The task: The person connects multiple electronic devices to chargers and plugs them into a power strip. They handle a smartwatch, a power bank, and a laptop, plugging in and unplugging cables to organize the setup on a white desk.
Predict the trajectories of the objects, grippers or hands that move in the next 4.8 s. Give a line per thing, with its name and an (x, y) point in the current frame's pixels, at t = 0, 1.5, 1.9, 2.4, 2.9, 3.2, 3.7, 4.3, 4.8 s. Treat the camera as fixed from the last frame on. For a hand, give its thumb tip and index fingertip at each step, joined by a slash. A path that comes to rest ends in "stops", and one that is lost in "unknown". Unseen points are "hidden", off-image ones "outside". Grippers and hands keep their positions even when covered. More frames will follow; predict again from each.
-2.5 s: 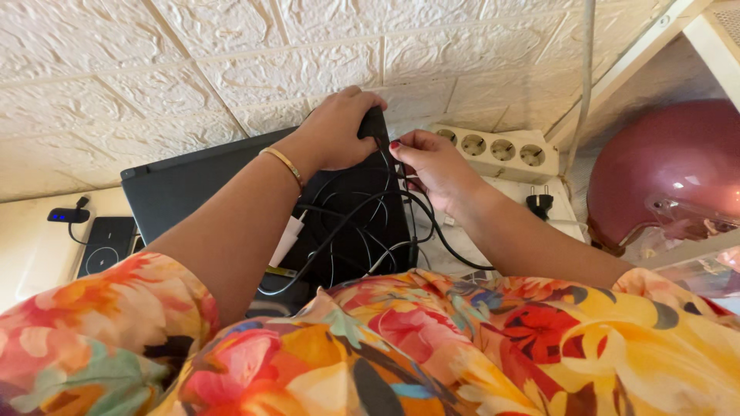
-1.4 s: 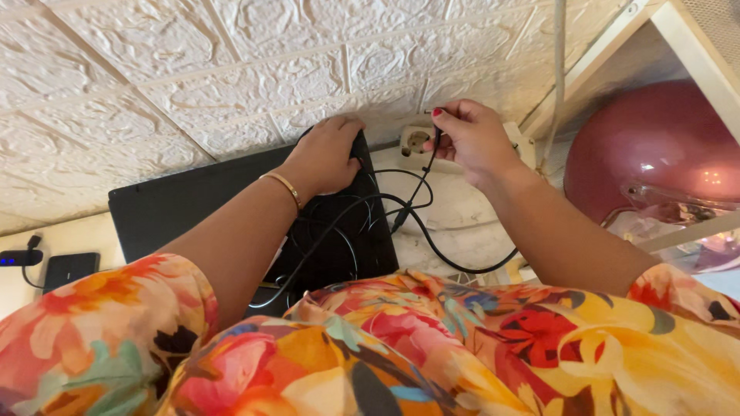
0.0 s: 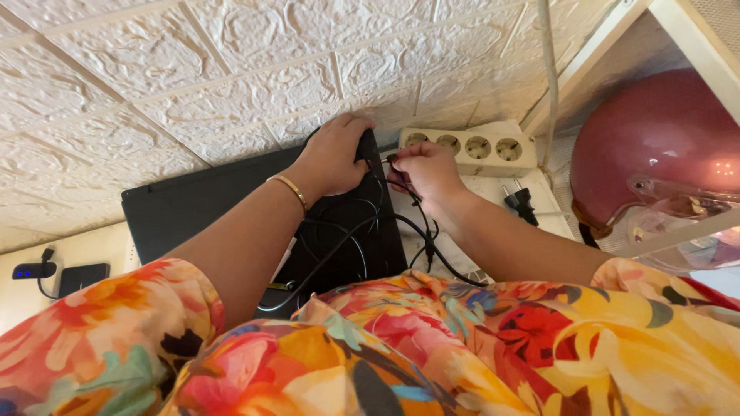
black laptop: (260, 231) (268, 226) (270, 224) (274, 222) (270, 222) (270, 234) (247, 255) (230, 277) (230, 277)
black power plug with cord: (520, 203) (520, 203) (517, 191) (439, 198) (486, 189) (483, 188) (458, 136) (425, 130) (403, 146)
black laptop adapter with thin cable: (399, 179) (405, 214) stops
white wall charger: hidden hidden hidden (450, 213) (451, 191) (436, 212) stops
left hand: (364, 166)/(370, 124) (363, 162)/(370, 124) (366, 159)/(369, 124) (369, 160)/(368, 128) (367, 159)/(368, 133) (371, 182)/(368, 154) (355, 187)/(359, 162) (354, 183)/(353, 169) (393, 201)/(392, 165)
right hand: (398, 161)/(399, 154) (424, 161)/(422, 156) (512, 203)/(528, 180) (439, 222)/(438, 198) (479, 209)/(484, 173) (485, 204)/(480, 169) (462, 148)/(467, 119) (445, 128)/(434, 114) (421, 132)/(423, 133)

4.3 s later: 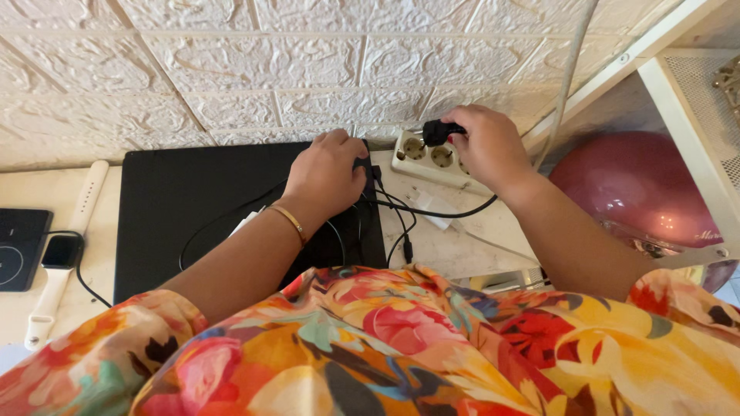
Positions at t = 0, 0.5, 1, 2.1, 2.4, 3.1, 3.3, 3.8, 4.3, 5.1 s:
black power plug with cord: (439, 132) (413, 145) (412, 144) (404, 165) (404, 165) (413, 164) (396, 161) (353, 155) stops
black laptop adapter with thin cable: (397, 214) (397, 214) (397, 214) (397, 214) (397, 214) (397, 214) (237, 292) (283, 282) (304, 249) (272, 225)
white wall charger: (436, 209) (436, 209) (436, 209) (436, 209) (436, 209) (436, 209) (436, 209) (436, 209) (436, 209) (479, 189)
white watch charging cable: (497, 245) (497, 245) (497, 245) (497, 245) (497, 245) (497, 245) (497, 245) (497, 245) (471, 263) (435, 288)
left hand: (360, 171)/(362, 158) (391, 196)/(396, 162) (387, 199)/(392, 167) (388, 205)/(391, 182) (386, 202)/(393, 183) (216, 199)/(207, 180) (219, 289)/(184, 282) (255, 307)/(215, 300) (257, 278)/(241, 274) (279, 270)/(278, 252)
right hand: (453, 136)/(446, 121) (428, 137)/(430, 138) (425, 130)/(422, 128) (407, 161)/(408, 153) (406, 160)/(411, 153) (412, 157)/(411, 146) (368, 161)/(365, 148) (316, 265)/(323, 260) (308, 273)/(312, 250) (481, 223)/(482, 206)

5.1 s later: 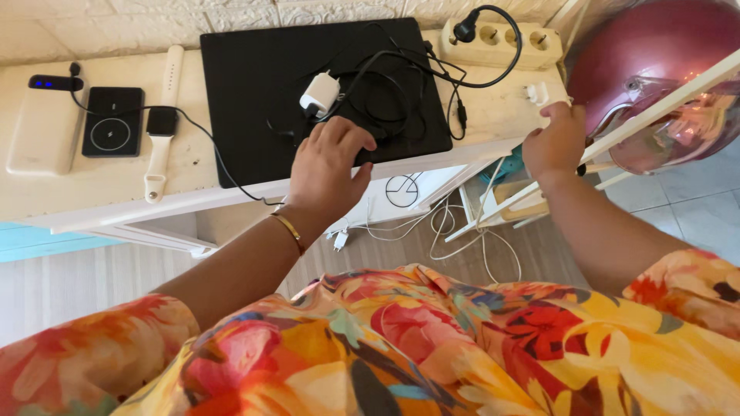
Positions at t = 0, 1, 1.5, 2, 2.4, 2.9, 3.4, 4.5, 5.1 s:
black laptop adapter with thin cable: (341, 129) (302, 145) stops
white wall charger: (546, 95) (549, 78) (551, 64) (482, 54) (493, 42) (499, 34) (497, 48) (470, 57) (470, 57)
white watch charging cable: (488, 196) (544, 104) (488, 175) (462, 195) (475, 168) (517, 136) (523, 137) (438, 55) (355, 140)
left hand: (365, 167)/(366, 149) (485, 218)/(465, 222) (399, 170)/(396, 193) (375, 157)/(388, 168) (397, 133)/(397, 137) (444, 91)/(432, 102) (462, 89)/(450, 101) (384, 169)/(384, 196) (332, 153)/(328, 183)

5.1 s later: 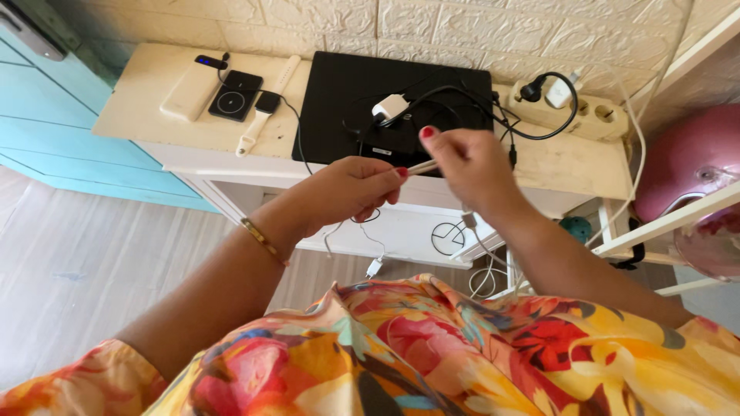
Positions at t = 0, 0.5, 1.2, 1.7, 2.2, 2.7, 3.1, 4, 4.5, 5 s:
white watch charging cable: (422, 168) (434, 154) (374, 185) (395, 175) (376, 193) (383, 191) (382, 181) (405, 170) (411, 145) (422, 143)
smartwatch with white strap: (267, 103) (267, 103) (267, 103) (247, 125) (291, 136) (281, 154) (257, 96) (354, 123) (340, 98) (313, 124)
left hand: (397, 176)/(386, 204) (308, 169)/(298, 192) (355, 190)/(342, 151) (261, 150)/(234, 136) (308, 152)/(283, 158) (287, 144)/(283, 173) (251, 92)/(258, 119) (340, 139)/(348, 159) (334, 112)/(344, 119) (315, 134)/(318, 142)
right hand: (429, 135)/(447, 169) (578, 121)/(579, 149) (374, 167)/(376, 181) (383, 157)/(381, 163) (364, 175)/(364, 182) (369, 177)/(366, 183) (369, 166)/(367, 174) (385, 157)/(373, 157) (414, 198)/(417, 189) (500, 142)/(498, 145)

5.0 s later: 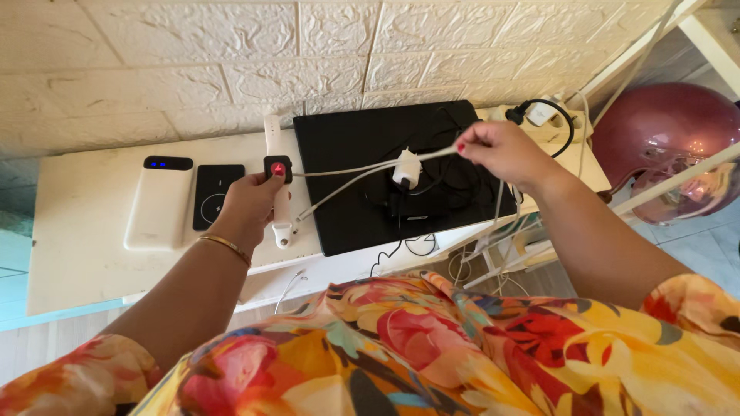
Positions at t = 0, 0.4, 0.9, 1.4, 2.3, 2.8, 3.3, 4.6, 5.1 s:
white wall charger: (407, 169) (407, 169) (407, 169) (407, 169) (407, 169) (330, 159) (339, 131) (553, 113) (546, 116)
white watch charging cable: (387, 164) (377, 135) (379, 144) (396, 145) (414, 69) (381, 98) (377, 102) stops
black USB cable: (387, 254) (387, 254) (387, 254) (387, 254) (387, 254) (318, 251) (317, 243) (534, 111) (538, 111)
smartwatch with white strap: (277, 170) (276, 178) (279, 185) (199, 188) stops
left hand: (281, 173)/(285, 181) (286, 187)/(279, 189) (292, 185)/(259, 171) (453, 196)/(459, 213) (282, 79)/(298, 99) (323, 186)/(307, 188) (315, 145)/(308, 152) (483, 137)/(476, 137) (487, 135)/(479, 134)
right hand: (460, 150)/(459, 153) (415, 105)/(417, 105) (412, 140)/(410, 139) (421, 138)/(410, 135) (526, 73)/(531, 88) (475, 86)/(484, 67) (367, 164)/(354, 115) (549, 104)/(561, 101) (537, 114)/(547, 104)

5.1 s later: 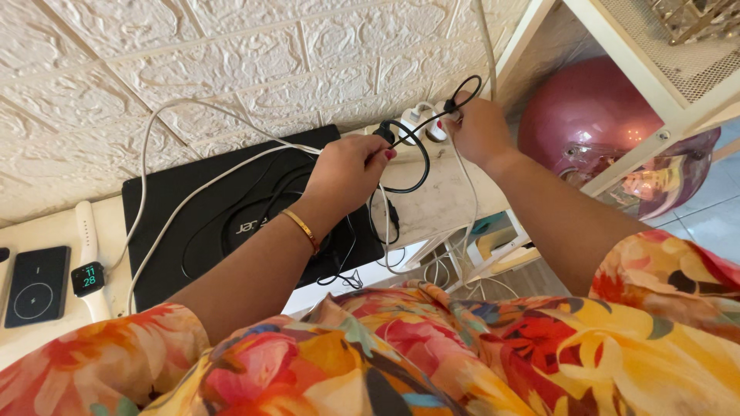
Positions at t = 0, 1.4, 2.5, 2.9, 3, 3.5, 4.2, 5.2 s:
white wall charger: (438, 126) hidden (390, 142) stops
black USB cable: (419, 127) (406, 110) (277, 185) (298, 185) (294, 194) (323, 168) (259, 203) (257, 235)
white power bank: (3, 277) (3, 277) (3, 277) (3, 277) (3, 277) (3, 277) (100, 265) (77, 258)
left hand: (390, 154)/(385, 153) (349, 187)/(375, 207) (271, 180)/(277, 187) (289, 195)/(289, 184) (302, 196)/(305, 196) (258, 228)/(266, 228) (166, 270)/(99, 252) (217, 259)/(171, 198)
right hand: (446, 120)/(453, 109) (425, 89)/(412, 104) (300, 173)/(302, 186) (312, 174)/(320, 185) (311, 176)/(320, 184) (399, 101)/(407, 102) (277, 146)/(268, 153) (227, 188)/(227, 184)

